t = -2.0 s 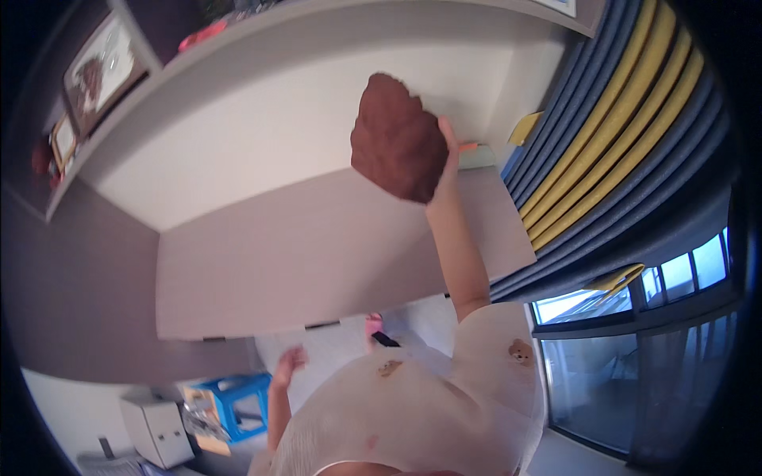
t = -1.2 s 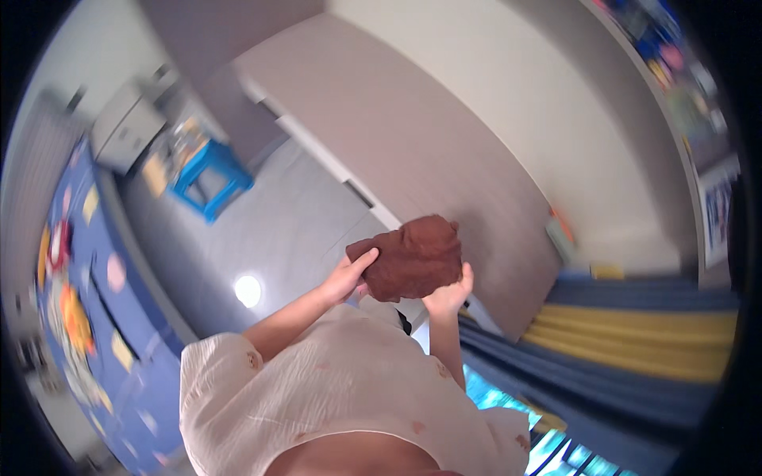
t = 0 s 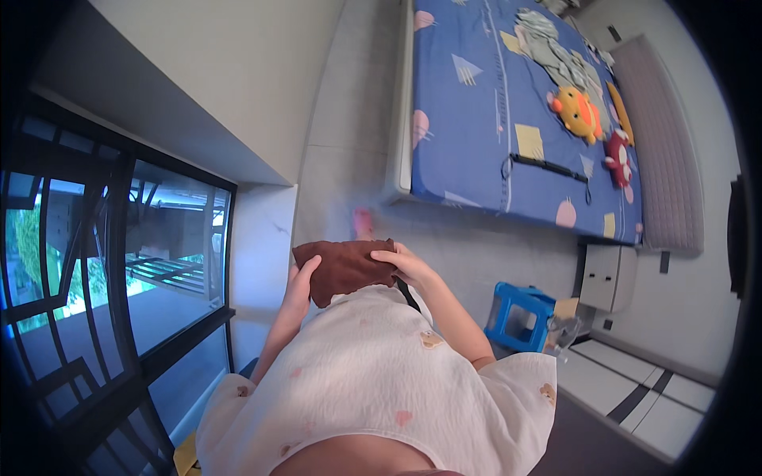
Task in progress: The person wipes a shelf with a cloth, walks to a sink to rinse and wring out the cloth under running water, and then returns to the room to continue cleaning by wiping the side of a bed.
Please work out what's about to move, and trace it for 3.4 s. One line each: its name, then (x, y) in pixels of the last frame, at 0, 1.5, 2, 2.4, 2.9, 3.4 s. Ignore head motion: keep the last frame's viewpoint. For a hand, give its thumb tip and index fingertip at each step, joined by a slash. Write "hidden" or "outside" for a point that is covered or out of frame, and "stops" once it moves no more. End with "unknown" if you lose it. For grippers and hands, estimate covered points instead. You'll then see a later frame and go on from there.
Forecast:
brown cloth: (345, 268) (433, 21) outside outside outside outside
left hand: (318, 259)/(326, 251) (327, 2)/(331, 7) outside outside outside outside
right hand: (376, 252)/(367, 252) (454, 17)/(443, 16) outside outside outside outside

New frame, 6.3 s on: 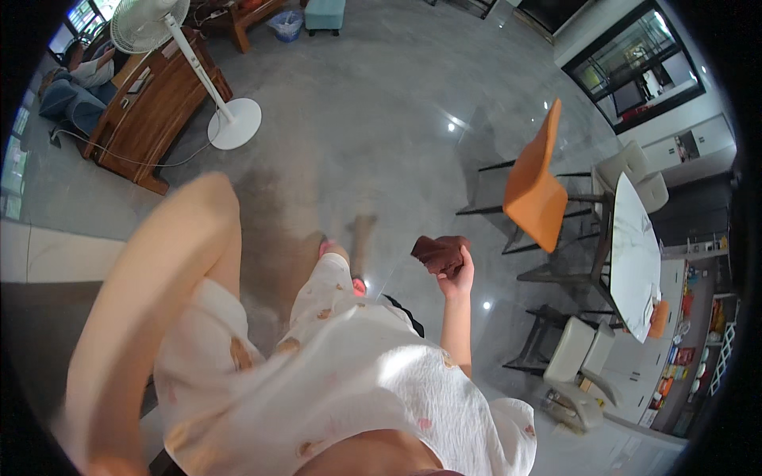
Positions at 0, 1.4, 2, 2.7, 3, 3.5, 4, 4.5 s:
brown cloth: (439, 253) (426, 41) (427, 4) outside outside outside outside outside
right hand: (466, 249)/(454, 245) (439, 34)/(429, 38) outside/(434, 2) outside outside outside outside outside

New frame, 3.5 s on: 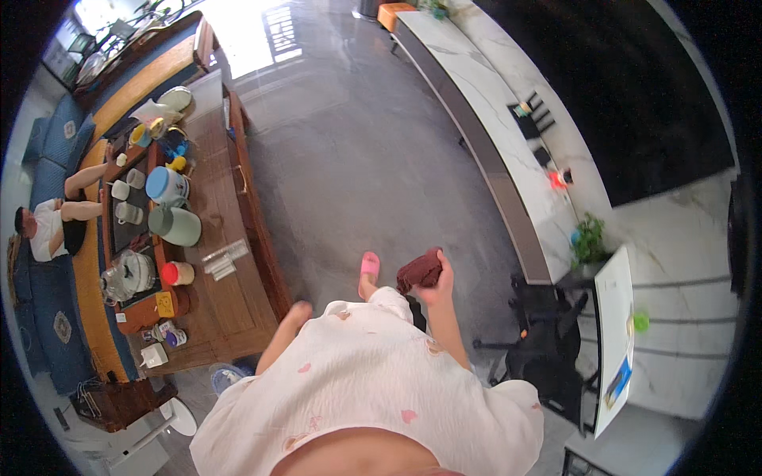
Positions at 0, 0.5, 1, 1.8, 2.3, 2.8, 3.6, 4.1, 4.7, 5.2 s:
brown cloth: (419, 271) (367, 123) (331, 42) outside outside outside outside outside outside outside
left hand: (312, 308)/(313, 310) (299, 279)/(302, 283) (316, 61)/(312, 45) outside outside outside outside outside outside outside
right hand: (441, 256)/(432, 253) (382, 104)/(371, 109) (345, 27)/(335, 37) outside outside outside outside outside outside outside

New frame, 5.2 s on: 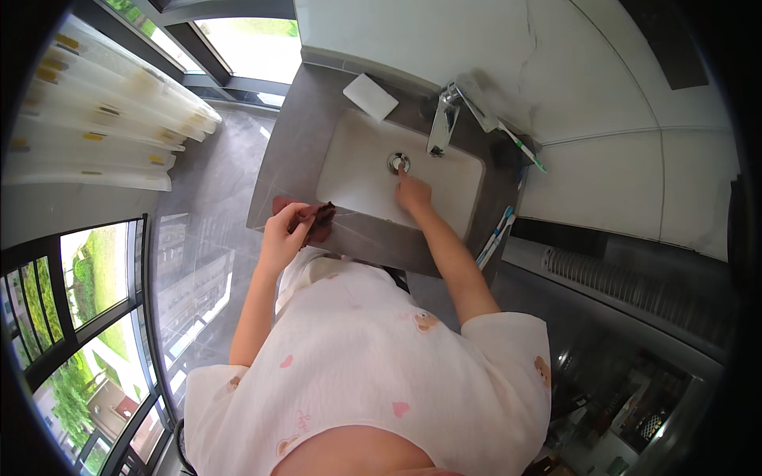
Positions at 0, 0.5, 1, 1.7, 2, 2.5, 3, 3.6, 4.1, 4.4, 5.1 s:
brown cloth: (311, 219) (316, 218) (315, 217) (318, 213) (321, 215) (390, 183) (375, 189) (407, 180) (402, 188) (386, 192) (388, 165)
left hand: (311, 220)/(312, 214) (320, 222)/(320, 215) (316, 222)/(317, 216) (320, 218)/(323, 209) (322, 212)/(325, 207) (391, 175)/(401, 151) (384, 185)/(396, 174) (350, 152)/(344, 141) (347, 176)/(346, 163) (369, 207)/(366, 201) (372, 179)/(376, 172)
right hand: (402, 190)/(402, 171) (407, 188)/(407, 164) (477, 132)/(470, 134) (425, 177)/(422, 178) (387, 181)/(386, 182) (411, 179)/(409, 173) (394, 191)/(396, 189) (471, 172)/(483, 187) (455, 221)/(470, 206) (402, 218)/(401, 206) (407, 181)/(407, 172)

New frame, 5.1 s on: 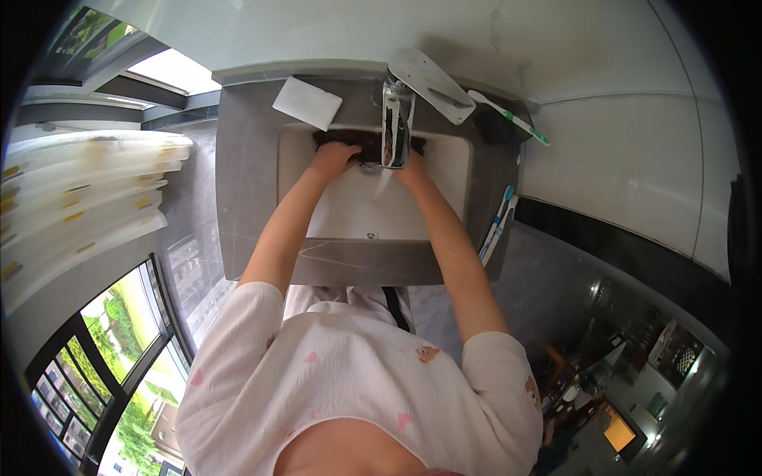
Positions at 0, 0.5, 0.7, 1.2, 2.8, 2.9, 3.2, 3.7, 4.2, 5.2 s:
brown cloth: (368, 148) (368, 167) (367, 153) (367, 155) (365, 159) (365, 159) (366, 163) (371, 170) (369, 165) (363, 169)
left hand: (355, 167)/(357, 157) (321, 199)/(316, 197) (354, 176)/(350, 173) (365, 195)/(363, 193) (357, 195)/(351, 187) (356, 195)/(351, 187) (357, 177)/(354, 168) (351, 183)/(352, 165) (357, 189)/(363, 174) (358, 199)/(359, 183)
right hand: (392, 160)/(391, 150) (419, 212)/(414, 204) (396, 177)/(397, 169) (382, 189)/(385, 163) (459, 111)/(449, 139) (458, 113)/(447, 141) (381, 172)/(380, 169) (389, 184)/(384, 165) (386, 185)/(385, 171) (381, 191)/(380, 165)

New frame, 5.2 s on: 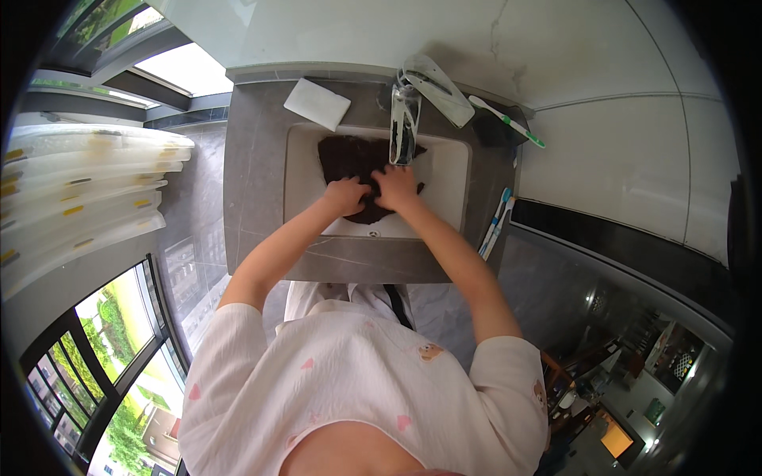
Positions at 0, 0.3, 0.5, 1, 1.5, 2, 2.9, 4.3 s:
brown cloth: (364, 174) (368, 186) (368, 197) (372, 197) (372, 200) (369, 169) (366, 161) (364, 160)
left hand: (359, 204)/(360, 188) (362, 193)/(356, 188) (359, 209)/(358, 201) (362, 205)/(361, 189) (351, 194)/(358, 183) (355, 209)/(357, 193) (342, 204)/(350, 190) (339, 195)/(346, 186)
right hand: (382, 196)/(381, 171) (379, 195)/(378, 178) (383, 197)/(380, 181) (386, 196)/(380, 177) (388, 191)/(384, 175) (398, 208)/(398, 199) (396, 199)/(395, 190) (404, 193)/(398, 184)

